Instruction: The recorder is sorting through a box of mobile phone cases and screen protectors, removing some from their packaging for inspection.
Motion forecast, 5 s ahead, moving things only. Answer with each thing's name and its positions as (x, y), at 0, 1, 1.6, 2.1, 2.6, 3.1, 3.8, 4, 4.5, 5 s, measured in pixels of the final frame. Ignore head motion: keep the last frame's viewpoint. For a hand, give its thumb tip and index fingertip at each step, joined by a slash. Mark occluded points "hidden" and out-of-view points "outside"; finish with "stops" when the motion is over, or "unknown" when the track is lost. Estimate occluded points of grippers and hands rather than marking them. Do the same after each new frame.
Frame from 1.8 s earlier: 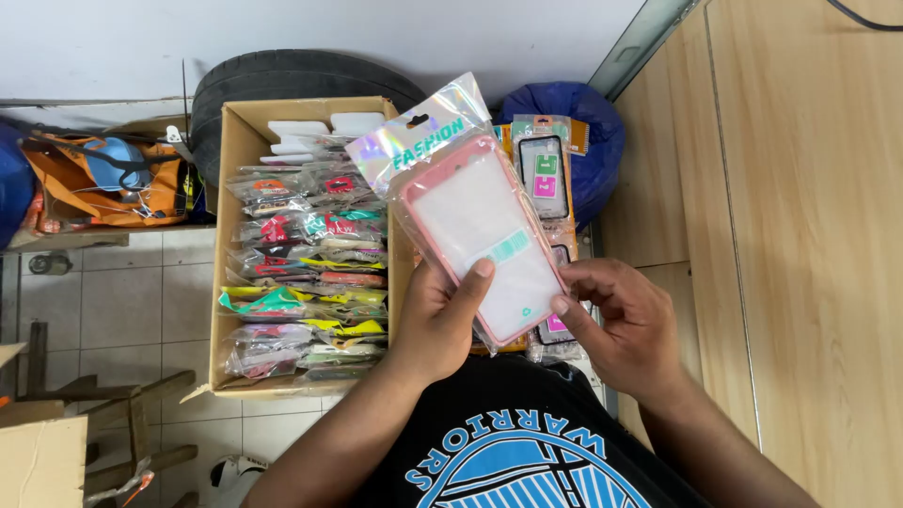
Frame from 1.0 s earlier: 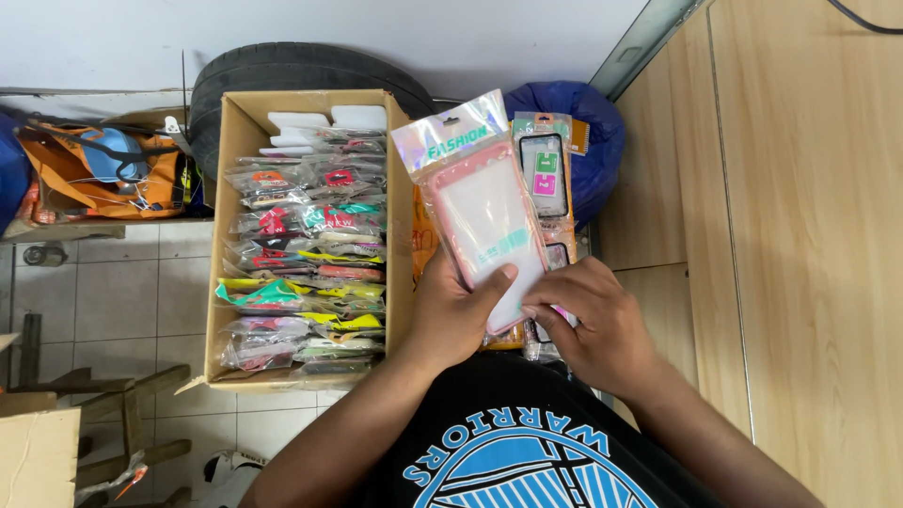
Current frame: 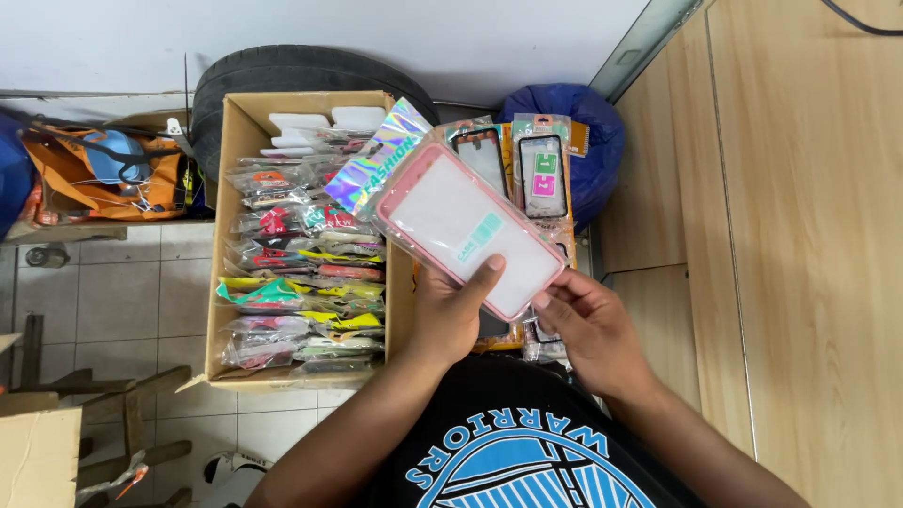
pink phone case: (471, 231) (504, 264) (570, 276) (505, 271) (522, 302) (500, 281) (314, 199) (287, 162) (275, 159) (263, 148)
clear bag with holographic FASHION header: (449, 214) (437, 213) (361, 171) (477, 225) (514, 246) (484, 218) (293, 131) (280, 117) (243, 117) (218, 134)
white foam insert: (471, 231) (504, 264) (570, 277) (504, 274) (523, 305) (556, 339) (380, 86) (328, 89) (298, 98) (260, 114)
left hand: (492, 263)/(489, 236) (367, 196)/(405, 168) (300, 175)/(337, 143) (432, 234)/(524, 221) (471, 254)/(551, 256) (444, 240)/(526, 245) (308, 186)/(314, 182) (277, 139)/(290, 138) (245, 138)/(269, 137) (225, 139)/(260, 142)
right hand: (540, 299)/(531, 287) (559, 316)/(550, 295) (611, 328)/(592, 298) (527, 333)/(552, 297) (521, 329)/(545, 231) (567, 342)/(607, 326) (419, 100)/(443, 87) (355, 96)/(374, 88) (346, 100)/(368, 92) (301, 111)/(300, 95)

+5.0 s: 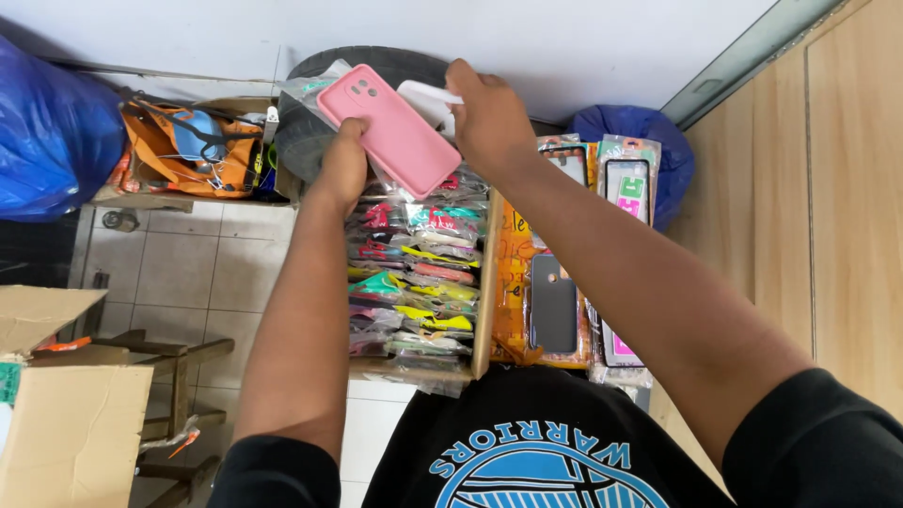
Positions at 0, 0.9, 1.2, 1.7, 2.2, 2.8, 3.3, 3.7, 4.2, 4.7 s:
pink phone case: (389, 131) (363, 189) (443, 220) outside outside (882, 262) (833, 267) outside outside (779, 303)
clear bag with holographic FASHION header: (353, 113) (313, 164) (399, 184) (607, 240) (655, 250) (640, 224) (661, 227) (637, 240) (710, 223) (647, 301)
white foam insert: (430, 99) (394, 139) (432, 134) (546, 117) stops
left hand: (362, 118)/(385, 125) (341, 199)/(355, 185) (418, 223)/(425, 211) (583, 262)/(608, 246) (626, 263)/(637, 230) (624, 286)/(634, 265) (572, 277)/(645, 296) (616, 260)/(631, 245) (642, 260)/(630, 214) (473, 215)/(473, 201)
right hand: (453, 100)/(458, 85) (421, 135)/(411, 133) (447, 120)/(441, 119) (642, 310)/(656, 301) (712, 308)/(743, 300) (624, 371)/(680, 291) (627, 358)/(688, 279) (686, 303)/(686, 291) (703, 264)/(696, 248) (654, 322)/(661, 315)

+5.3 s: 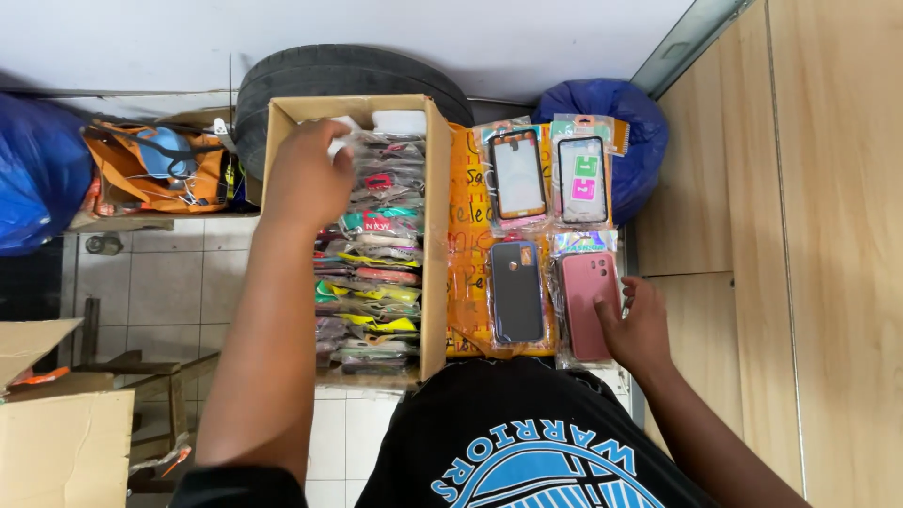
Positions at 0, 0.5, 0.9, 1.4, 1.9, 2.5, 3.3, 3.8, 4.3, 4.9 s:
black-rimmed phone case: hidden hidden (367, 127) (304, 118) (551, 271) (579, 263) (500, 237) (512, 242) (511, 241) (495, 223)
clear plastic bag with barcode: hidden hidden (361, 121) (288, 110) (540, 287) (567, 273) (487, 206) (507, 213) (506, 218) (492, 206)
white foam insert: hidden hidden hidden hidden (551, 271) (579, 263) (500, 237) (512, 242) (511, 241) (495, 223)
left hand: (349, 149)/(343, 130) (365, 133)/(362, 129) (325, 105)/(330, 97) (179, 50)/(205, 58) (466, 320)/(486, 313) (520, 315)/(519, 257) (510, 261)/(514, 227) (516, 259)/(529, 246) (517, 254)/(529, 241) (493, 238)/(506, 212)
right hand: (598, 301)/(626, 281) (593, 306)/(611, 284) (587, 302)/(602, 280) (580, 302)/(591, 282) (583, 268)/(591, 223) (611, 267)/(642, 198) (583, 299)/(604, 219) (564, 295)/(576, 284) (554, 306)/(556, 295) (539, 334)/(541, 312)

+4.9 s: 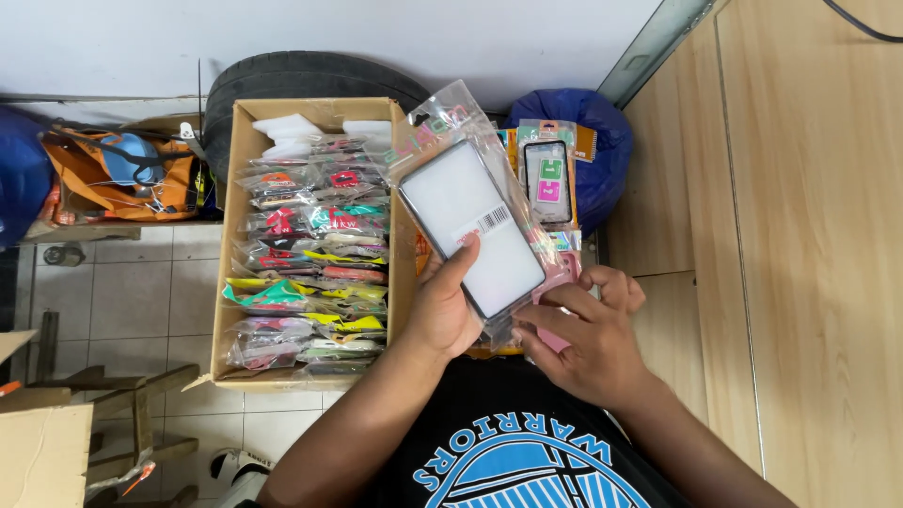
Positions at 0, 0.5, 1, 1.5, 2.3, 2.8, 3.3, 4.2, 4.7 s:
black-rimmed phone case: (473, 229) (469, 231) (469, 229) (484, 235) (494, 250) (504, 262) (500, 255) (540, 228) (538, 228)
clear plastic bag with barcode: (468, 212) (459, 212) (462, 213) (475, 222) (483, 235) (492, 248) (488, 240) (534, 210) (528, 210)
white foam insert: (473, 229) (469, 231) (469, 229) (484, 235) (494, 250) (504, 262) (500, 255) (540, 228) (538, 228)
left hand: (470, 242)/(483, 217) (469, 245)/(485, 221) (467, 240)/(484, 212) (494, 254)/(498, 230) (476, 241)/(488, 223) (415, 198)/(433, 185) (411, 201)/(434, 183) (507, 250)/(514, 261) (502, 254)/(509, 266)
right hand: (518, 336)/(518, 315) (522, 316)/(527, 293) (532, 307)/(542, 263) (551, 299)/(575, 245) (542, 296)/(551, 274) (549, 319)/(553, 321) (543, 311)/(539, 309) (566, 289)/(558, 299) (580, 288)/(568, 288)

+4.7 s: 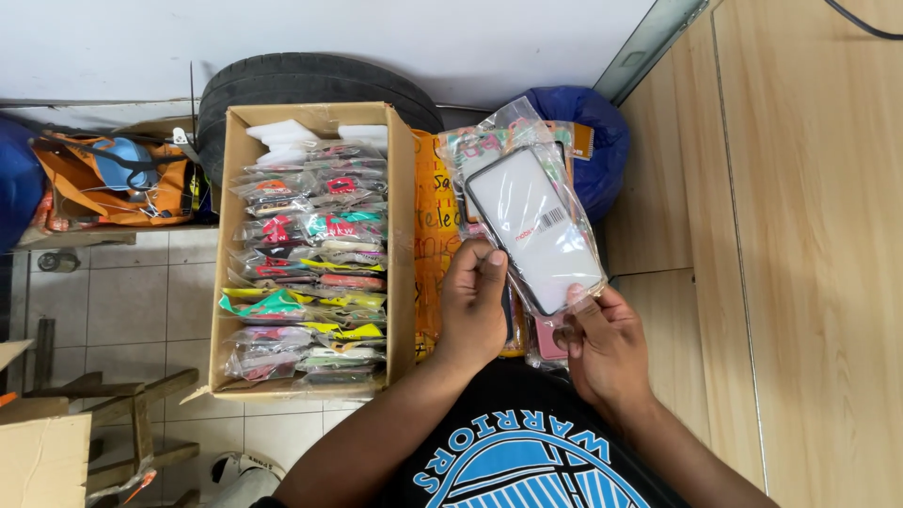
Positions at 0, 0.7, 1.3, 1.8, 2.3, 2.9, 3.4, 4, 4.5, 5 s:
black-rimmed phone case: (535, 230) (517, 269) (528, 270) (531, 266) (533, 289) (544, 290) (581, 272) (574, 295) (529, 271) (539, 281)
clear plastic bag with barcode: (525, 212) (505, 255) (516, 259) (521, 258) (525, 275) (532, 280) (505, 228) (421, 201) (476, 202) (508, 217)
white foam insert: (535, 230) (517, 269) (528, 270) (531, 266) (533, 289) (544, 290) (581, 272) (574, 295) (529, 271) (539, 281)
left hand: (499, 257)/(506, 268) (440, 207)/(445, 204) (443, 218)/(454, 209) (443, 217)/(454, 213) (431, 219)/(444, 216) (480, 231)/(482, 226) (410, 195)/(436, 183) (416, 202)/(433, 183) (460, 236)/(493, 219) (492, 244)/(525, 233)
right hand: (577, 289)/(565, 290) (555, 310)/(548, 314) (561, 315)/(564, 282) (564, 322)/(578, 275) (589, 316)/(583, 286) (611, 301)/(596, 289) (646, 290)/(633, 283) (625, 321)/(623, 310) (586, 312)/(590, 286) (548, 325)/(607, 253)

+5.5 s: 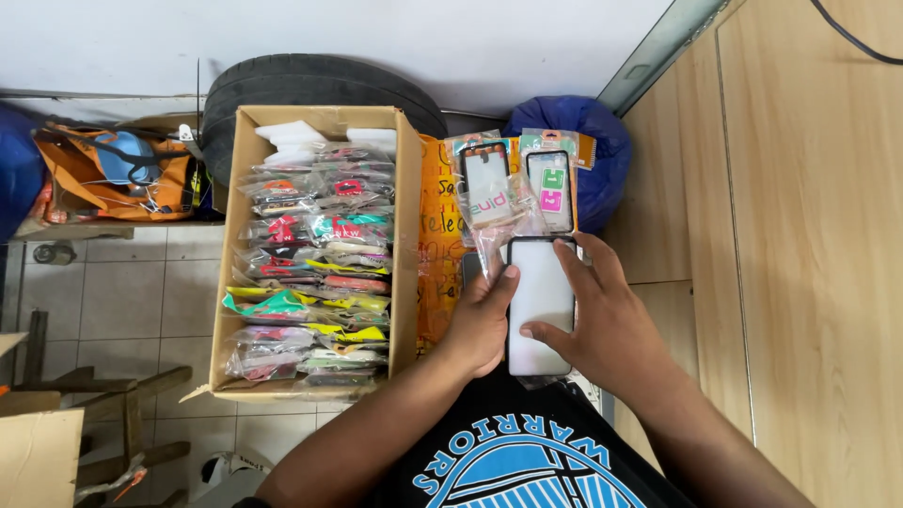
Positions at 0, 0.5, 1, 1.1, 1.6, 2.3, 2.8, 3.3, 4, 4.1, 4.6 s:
black-rimmed phone case: (540, 306) (542, 304) (529, 294) (527, 293) (511, 286) (300, 184) (293, 183) (306, 229) (309, 237) (310, 236) (332, 223)
clear plastic bag with barcode: (511, 237) (510, 235) (497, 231) (492, 231) (473, 220) (298, 123) (292, 129) (319, 178) (336, 209) (339, 210) (332, 154)
white foam insert: (540, 306) (543, 317) (572, 333) (588, 318) (528, 303) (521, 220) (384, 140) (312, 49) (259, 147) (254, 138) (255, 132)
left hand: (514, 269)/(528, 250) (514, 266)/(531, 258) (512, 274)/(508, 245) (514, 278)/(511, 249) (490, 262)/(499, 250) (292, 134)/(298, 151) (275, 136)/(272, 147) (293, 179)/(302, 173) (306, 186)/(302, 194) (307, 187)/(305, 186) (318, 168)/(330, 172)
right hand: (525, 332)/(564, 241) (547, 295)/(570, 275) (590, 339)/(630, 337) (608, 334)/(650, 336) (541, 366)/(548, 368) (561, 235)/(586, 220) (412, 141)/(434, 135) (358, 55)/(373, 32) (288, 148)/(277, 137) (294, 158)/(288, 150) (390, 155)/(399, 118)

